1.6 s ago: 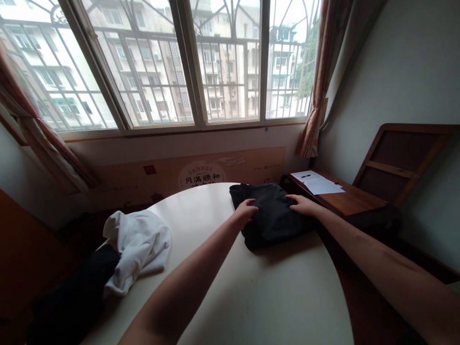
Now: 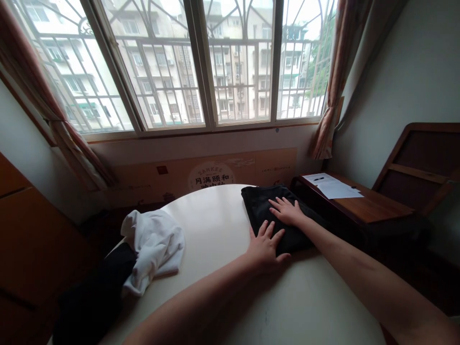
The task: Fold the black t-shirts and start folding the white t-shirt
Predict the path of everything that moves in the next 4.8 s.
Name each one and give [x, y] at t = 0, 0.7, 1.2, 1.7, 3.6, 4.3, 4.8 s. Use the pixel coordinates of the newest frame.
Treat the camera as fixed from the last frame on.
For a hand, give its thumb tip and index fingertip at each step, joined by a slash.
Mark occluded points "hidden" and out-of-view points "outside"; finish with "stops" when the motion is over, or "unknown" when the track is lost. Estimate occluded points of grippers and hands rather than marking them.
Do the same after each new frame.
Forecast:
black t-shirt with white and yellow print: [95, 292] [95, 292] [95, 292] [115, 295] [210, 312] [202, 310] [204, 308]
left hand: [291, 256]/[285, 230] [244, 267]/[247, 252] [163, 254]/[149, 249] [138, 258]/[129, 252] [200, 257]/[207, 251] [179, 246]/[186, 244] [180, 253]/[180, 235]
right hand: [270, 209]/[269, 201] [272, 217]/[268, 204] [217, 285]/[210, 269] [229, 281]/[220, 276] [238, 252]/[244, 232] [259, 253]/[248, 232] [258, 241]/[255, 228]

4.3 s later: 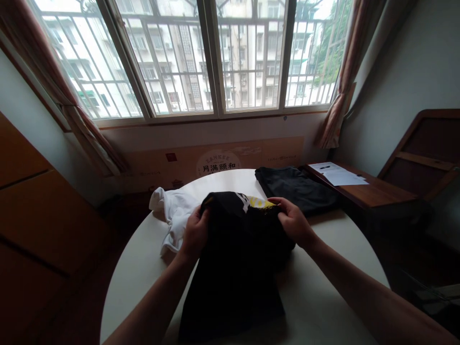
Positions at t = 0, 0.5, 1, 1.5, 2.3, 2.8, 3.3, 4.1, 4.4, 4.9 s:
black t-shirt with white and yellow print: [236, 254] [232, 260] [229, 263] [227, 260] [228, 277] [238, 260] [269, 245] [266, 236] stops
left hand: [212, 206]/[214, 209] [207, 218]/[204, 205] [220, 220]/[221, 225] [215, 225]/[218, 233] [223, 229]/[218, 233] [217, 214]/[218, 235] [265, 290]/[254, 270] [228, 215]/[230, 218] [225, 215]/[231, 222] [231, 218]/[233, 225]
right hand: [278, 216]/[267, 201] [279, 205]/[274, 196] [277, 240]/[255, 221] [279, 202]/[277, 204] [265, 305]/[240, 263] [263, 223]/[260, 223] [289, 196]/[290, 188] [274, 218]/[268, 220] [278, 205]/[276, 214] [272, 221]/[285, 222]

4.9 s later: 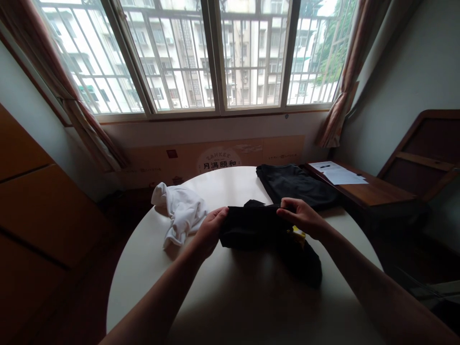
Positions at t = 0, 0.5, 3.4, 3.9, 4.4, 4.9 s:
black t-shirt with white and yellow print: [267, 232] [267, 231] hidden [289, 199] [260, 277] [254, 276]
left hand: [234, 211]/[235, 218] [234, 209]/[235, 214] outside outside [287, 333]/[290, 332] [223, 217]/[223, 211]
right hand: [274, 215]/[286, 216] [280, 207]/[277, 201] unknown

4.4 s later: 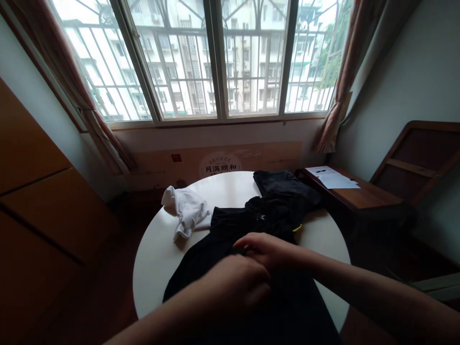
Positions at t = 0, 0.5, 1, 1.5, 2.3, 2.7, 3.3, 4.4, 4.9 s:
white t-shirt: [187, 210] [187, 210] [187, 210] [187, 210] [181, 200] [182, 202] [170, 214] [164, 223] [164, 223]
left hand: [263, 289]/[266, 291] [223, 216]/[224, 211] [202, 200]/[203, 202] [203, 211]/[195, 209] [203, 222]/[196, 209] [200, 219]/[199, 213] [177, 225]/[180, 219] [203, 209]/[197, 208] [210, 214]/[220, 210]
right hand: [248, 262]/[232, 252] [287, 303]/[282, 297] [292, 273]/[280, 269] [236, 199]/[235, 193] [237, 201]/[230, 196] [231, 208]/[222, 202] [230, 205]/[232, 197] [233, 203]/[232, 197] [231, 194]/[228, 192]

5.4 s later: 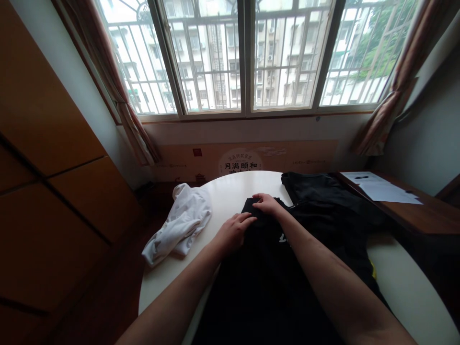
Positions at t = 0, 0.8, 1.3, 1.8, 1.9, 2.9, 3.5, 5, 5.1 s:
black t-shirt with white and yellow print: [282, 278] [282, 280] [282, 281] [283, 279] [281, 279] [290, 286] stops
left hand: [240, 234]/[256, 218] [236, 232]/[247, 215] [238, 223]/[238, 221] [234, 221]/[233, 222] [232, 221]/[231, 219] [258, 239]/[256, 220] [259, 235]/[259, 217] unknown
right hand: [253, 204]/[253, 197] [261, 204]/[263, 201] [264, 196]/[263, 193] [258, 193]/[259, 191] [256, 193]/[257, 191] [345, 228]/[351, 224] [372, 237]/[375, 237] [399, 235]/[391, 220] [400, 237]/[389, 220]

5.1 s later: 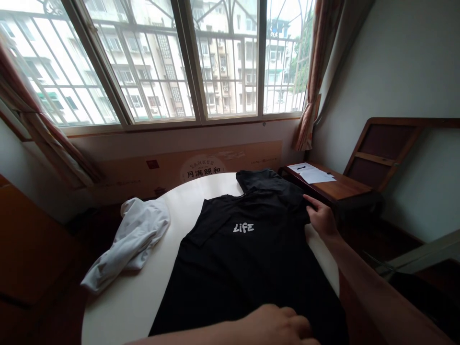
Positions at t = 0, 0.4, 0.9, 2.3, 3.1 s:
black t-shirt with white and yellow print: [246, 268] [246, 268] [246, 268] [234, 256] [219, 256]
left hand: outside [269, 266]/[269, 262] [224, 219]/[223, 217] [182, 194]/[184, 184] [173, 206]/[169, 197]
right hand: [307, 206]/[302, 195] [287, 226]/[277, 221] [288, 226]/[288, 208] [261, 186]/[252, 180] [239, 196]/[233, 186]

